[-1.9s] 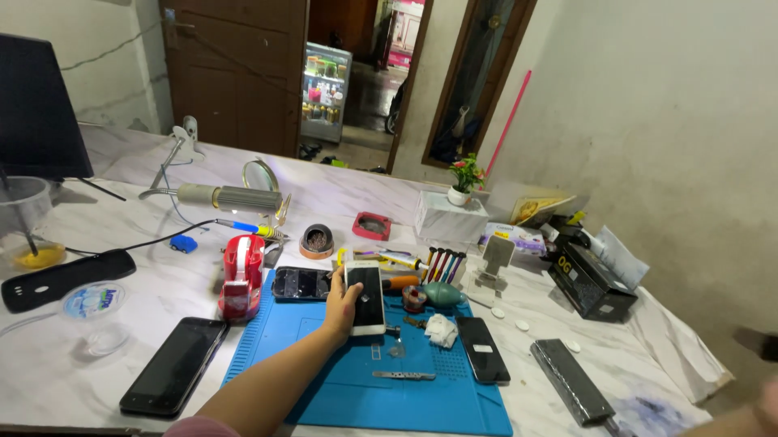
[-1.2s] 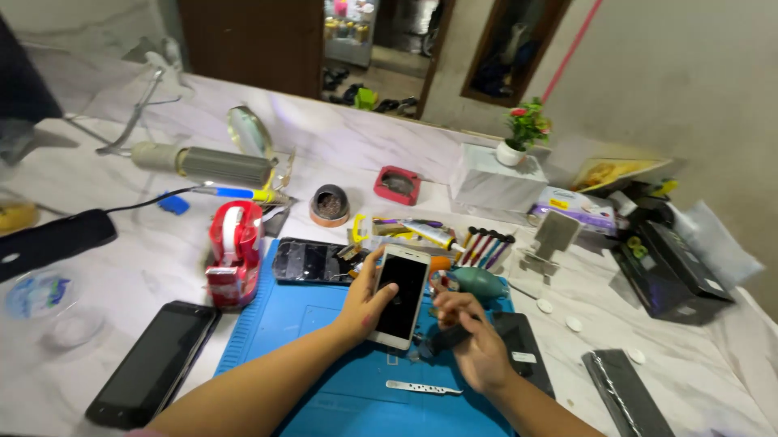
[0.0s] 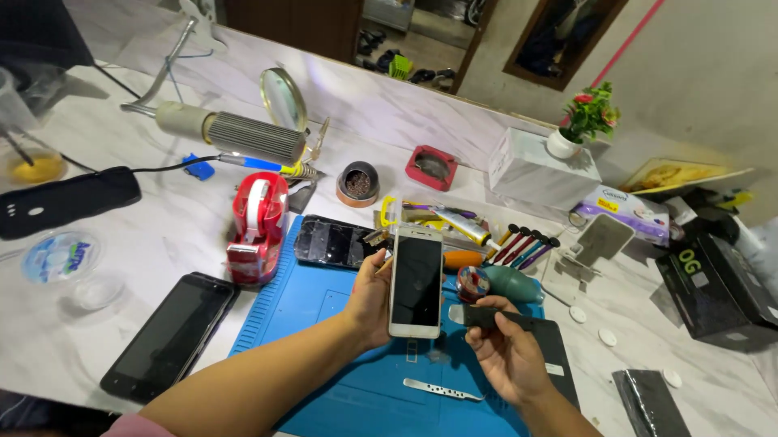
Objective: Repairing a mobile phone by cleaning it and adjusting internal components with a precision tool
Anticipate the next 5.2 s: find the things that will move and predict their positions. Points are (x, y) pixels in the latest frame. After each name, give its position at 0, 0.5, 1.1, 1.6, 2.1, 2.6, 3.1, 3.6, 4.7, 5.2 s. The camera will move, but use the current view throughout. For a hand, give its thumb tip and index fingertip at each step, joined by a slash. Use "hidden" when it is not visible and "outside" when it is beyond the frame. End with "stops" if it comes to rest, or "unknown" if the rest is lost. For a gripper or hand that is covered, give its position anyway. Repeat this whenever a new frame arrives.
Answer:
white and gold smartphone: (417, 282) (418, 284) (420, 285) (439, 306) (442, 312) (438, 312) (433, 309) (428, 302) (413, 294) (433, 325)
black-handled pry blade: (489, 317) (490, 333) (488, 342) (494, 355) (507, 362) (506, 361) (503, 363) (496, 375) (501, 358) (520, 359)
left hand: (390, 252)/(427, 258) (406, 257)/(445, 270) (403, 258)/(438, 268) (437, 297)/(447, 264) (447, 327)/(439, 267) (448, 326)/(433, 269) (450, 323)/(427, 273) (444, 312)/(423, 262) (427, 296)/(421, 255) (446, 296)/(442, 288)
right hand: (496, 316)/(487, 305) (473, 339)/(475, 323) (475, 343)/(477, 330) (479, 355)/(481, 343) (483, 356)/(491, 348) (482, 355)/(489, 347) (473, 355)/(480, 349) (459, 367)/(465, 364) (472, 344)/(474, 339) (489, 340)/(496, 333)

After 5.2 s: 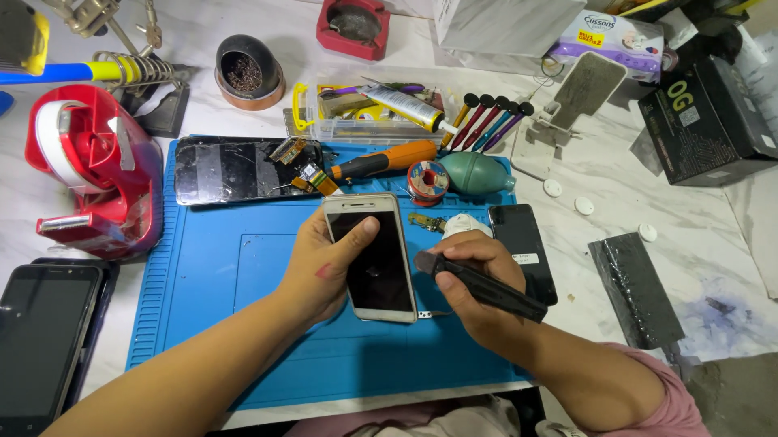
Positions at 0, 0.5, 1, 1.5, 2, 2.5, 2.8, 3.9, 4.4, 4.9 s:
white and gold smartphone: (372, 257) (372, 272) (374, 270) (378, 279) (377, 283) (385, 286) (392, 300) stops
black-handled pry blade: (483, 285) (479, 314) (477, 326) (483, 333) (475, 353) (499, 298) (515, 321) (501, 338) (486, 353) (489, 369)
left hand: (382, 218)/(377, 206) (377, 239)/(369, 227) (385, 249)/(367, 242) (400, 265)/(363, 266) (409, 277)/(366, 278) (405, 272)/(378, 270) (416, 296)/(389, 286) (417, 299)/(389, 289) (422, 296)/(382, 292) (428, 302)/(388, 300)
right hand: (442, 269)/(451, 258) (438, 301)/(449, 289) (435, 305)/(449, 299) (440, 306)/(454, 306) (436, 313)/(447, 317) (447, 290)/(462, 285) (467, 312)/(483, 299) (464, 322)/(479, 309) (451, 323)/(468, 320) (449, 330)/(465, 332)

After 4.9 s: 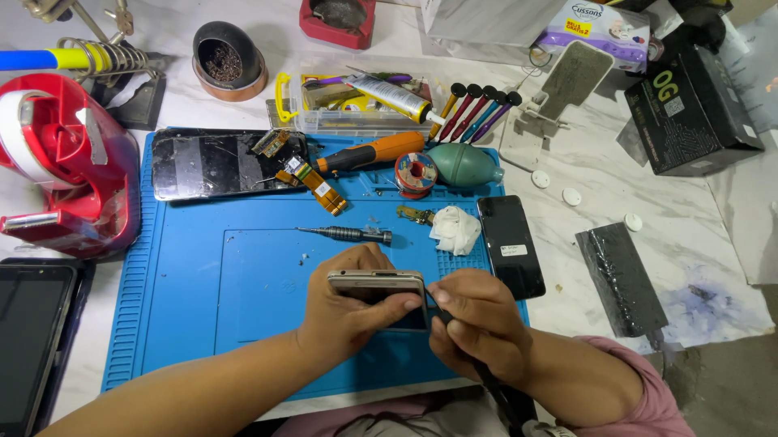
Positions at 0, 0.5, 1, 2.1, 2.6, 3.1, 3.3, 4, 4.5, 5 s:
white and gold smartphone: (379, 296) (384, 300) (384, 301) (350, 263) (350, 265) (350, 268) (351, 267) (348, 276) (340, 269) (341, 263)
phone back cover: hidden hidden hidden hidden hidden hidden hidden (374, 259) (384, 248) (388, 242)
black-handled pry blade: (479, 364) (499, 320) (480, 361) (460, 309) (448, 313) (451, 318) (450, 322) (470, 373) (461, 283) (464, 270)
left hand: (417, 298)/(376, 296) (416, 308)/(383, 294) (417, 331)/(366, 246) (347, 230)/(333, 201) (354, 238)/(332, 207) (357, 244)/(336, 212) (359, 243)/(338, 210) (349, 245)/(341, 213) (334, 247)/(329, 208) (333, 246)/(339, 177)
right hand: (439, 325)/(454, 328) (454, 302)/(464, 296) (448, 340)/(457, 334) (410, 294)/(411, 286) (397, 299)/(402, 290) (400, 300)/(405, 296) (401, 303)/(406, 298) (426, 338)/(419, 346) (422, 252)/(410, 258) (428, 244)/(410, 238)

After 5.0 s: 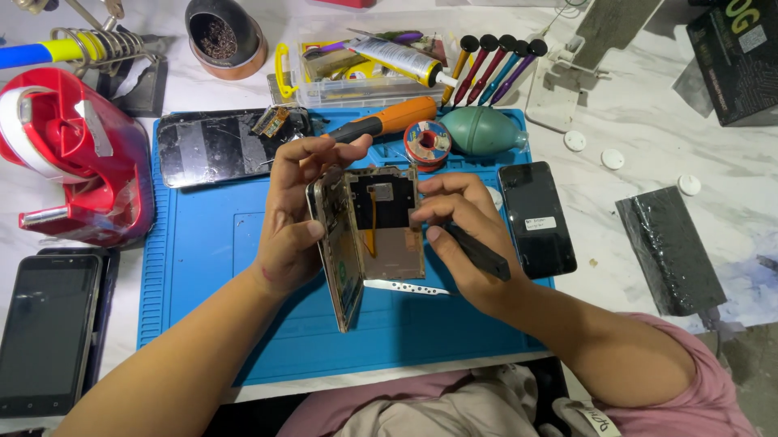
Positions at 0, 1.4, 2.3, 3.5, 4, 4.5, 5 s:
white and gold smartphone: (337, 248) (330, 252) (308, 247) (316, 240) (319, 231) (320, 226) (317, 238)
phone back cover: (388, 223) (391, 230) (386, 243) (381, 238) (379, 239) (379, 239) (382, 249)
black-handled pry blade: (474, 250) (477, 251) (470, 280) (449, 248) (445, 240) (439, 231) (468, 253)
left hand: (325, 231)/(331, 154) (307, 224)/(341, 172) (279, 194)/(332, 170) (285, 197)/(324, 167) (289, 183)/(327, 150) (283, 172)/(329, 149) (313, 160)/(324, 165)
right hand: (434, 223)/(415, 217) (433, 219)/(417, 220) (433, 236)/(413, 238) (421, 216)/(405, 219) (422, 210)/(404, 216) (422, 216)/(410, 213) (451, 204)/(445, 198)

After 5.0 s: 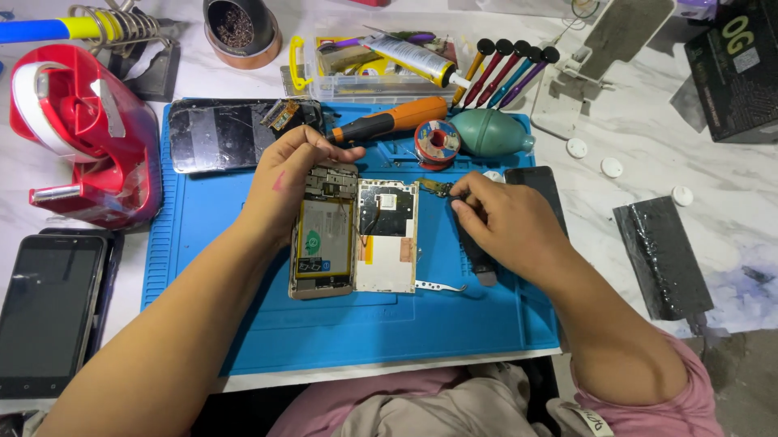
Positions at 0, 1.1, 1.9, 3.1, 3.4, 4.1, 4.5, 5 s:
white and gold smartphone: (325, 231) (315, 264) stops
dark metal precision screwdriver: hidden hidden hidden (438, 192) (451, 191) (405, 187) (354, 130) (367, 149)
left hand: (328, 152)/(339, 158) (336, 152)/(326, 161) (332, 177)/(325, 169) (325, 177)/(325, 168) (321, 179)/(322, 168) (368, 210)/(374, 193) (336, 161)/(338, 161) (343, 169)/(341, 173)
right hand: (460, 203)/(454, 196) (532, 138)/(529, 138) (430, 213)/(423, 176) (447, 195)/(439, 179) (481, 184)/(475, 165) (435, 178)/(440, 153) (391, 138)/(386, 136) (404, 137)/(399, 146)

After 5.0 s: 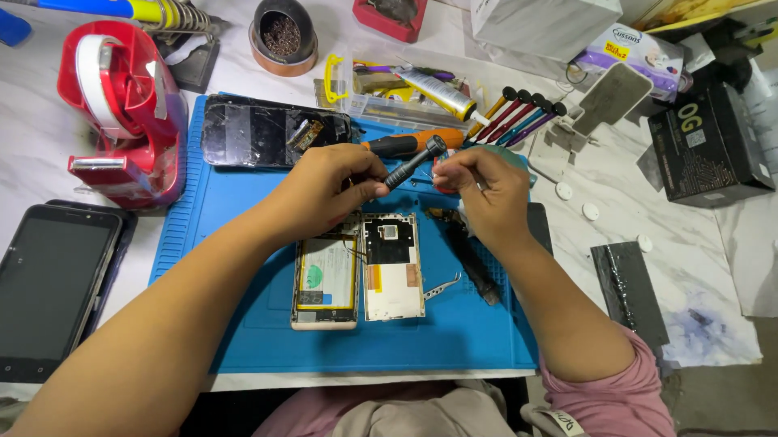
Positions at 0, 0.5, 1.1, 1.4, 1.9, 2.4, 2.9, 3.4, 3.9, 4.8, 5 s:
dark metal precision screwdriver: (411, 165) (417, 190) (398, 206) (391, 213) (387, 214) (378, 219) (370, 229) (369, 223) (369, 222) (368, 231) (354, 238)
left hand: (386, 180)/(382, 184) (392, 198)/(386, 197) (382, 225)/(369, 212) (375, 234)/(364, 218) (371, 234)/(362, 218) (373, 236)/(381, 221) (370, 247)/(378, 221) (365, 216)/(377, 207) (346, 213)/(380, 210) (359, 249)/(376, 216) (341, 271)/(355, 212)
right hand: (449, 159)/(440, 167) (414, 213)/(440, 151) (394, 224)/(421, 179) (389, 224)/(407, 183) (386, 224)/(401, 184) (391, 219)/(378, 201) (397, 225)/(367, 216) (404, 217)/(375, 205) (404, 215)/(378, 200) (382, 235)/(371, 216) (358, 255)/(355, 229)

